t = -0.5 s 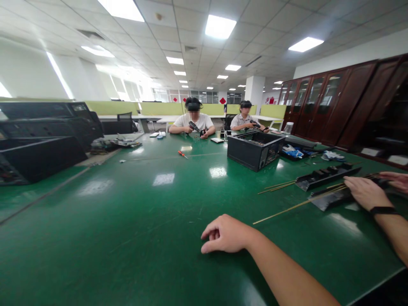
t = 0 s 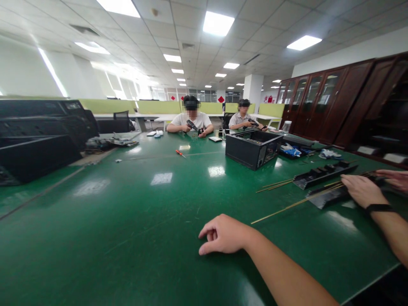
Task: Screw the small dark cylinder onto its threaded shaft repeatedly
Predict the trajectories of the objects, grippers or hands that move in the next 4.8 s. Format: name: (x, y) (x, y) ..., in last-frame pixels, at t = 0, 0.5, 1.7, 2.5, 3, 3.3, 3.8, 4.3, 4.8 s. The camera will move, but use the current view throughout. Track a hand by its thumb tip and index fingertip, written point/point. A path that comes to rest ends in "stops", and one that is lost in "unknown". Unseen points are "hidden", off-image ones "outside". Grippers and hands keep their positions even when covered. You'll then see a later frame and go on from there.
right hand: (199, 256)/(198, 240) (202, 249)/(197, 221) (206, 229)/(204, 222) (204, 227)/(204, 224) (204, 226)/(204, 224) stops

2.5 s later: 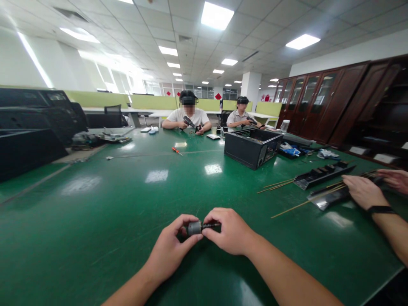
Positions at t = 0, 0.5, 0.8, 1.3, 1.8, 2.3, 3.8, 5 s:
small dark cylinder with threaded shaft: (198, 228) (198, 227) (198, 228) (197, 227) (197, 226) (197, 226) (194, 224) (191, 220)
left hand: (200, 233)/(198, 223) (199, 233)/(197, 223) (199, 234)/(197, 223) (198, 233)/(196, 223) (198, 233)/(196, 222) (198, 233)/(195, 221) (197, 230)/(194, 219) (194, 223)/(191, 213)
right hand: (204, 233)/(203, 229) (204, 231)/(204, 229) (205, 231)/(204, 229) (206, 231)/(205, 229) (206, 231)/(206, 228) (207, 230)/(207, 228) (208, 226)/(208, 226) (212, 216)/(216, 227)

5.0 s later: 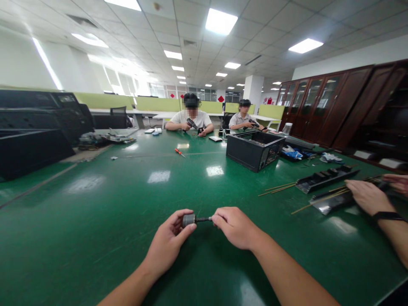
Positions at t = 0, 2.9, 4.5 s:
right hand: (213, 217)/(217, 229) (213, 260)/(194, 236) (226, 226)/(216, 211)

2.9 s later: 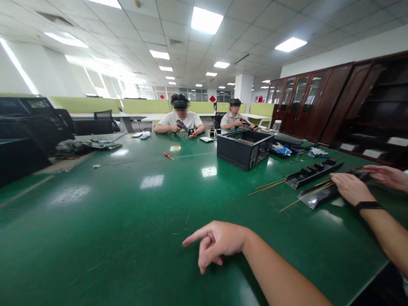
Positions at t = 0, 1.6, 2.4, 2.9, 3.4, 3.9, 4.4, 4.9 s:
right hand: (200, 271)/(182, 246) (214, 232)/(205, 216) (208, 246)/(201, 227) (205, 245)/(199, 237) (204, 244)/(201, 240) (204, 244)/(202, 241) stops

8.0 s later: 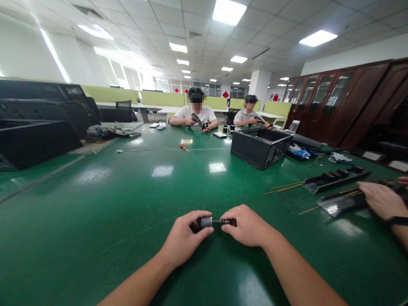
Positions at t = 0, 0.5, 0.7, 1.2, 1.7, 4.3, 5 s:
small dark cylinder with threaded shaft: (209, 222) (208, 220) (208, 219) (207, 219) (207, 218) (210, 245) hidden
left hand: (210, 228)/(212, 217) (210, 226)/(211, 215) (210, 225)/(210, 214) (210, 224)/(210, 213) (210, 224)/(209, 213) (198, 273)/(204, 245) unknown
right hand: (224, 227)/(224, 232) (226, 225)/(225, 230) (226, 224)/(227, 229) (228, 222)/(227, 227) (228, 222)/(227, 226) (210, 267)/(199, 267) (217, 270)/(199, 253)

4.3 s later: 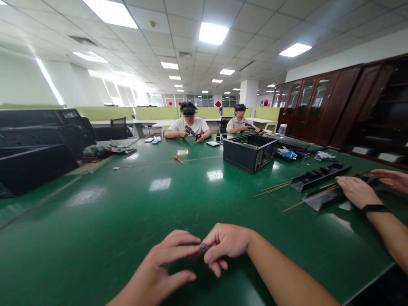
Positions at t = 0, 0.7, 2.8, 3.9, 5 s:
right hand: (202, 268)/(194, 270) (209, 270)/(194, 259) (209, 250)/(200, 233) (209, 240)/(203, 233) (204, 240)/(203, 238)

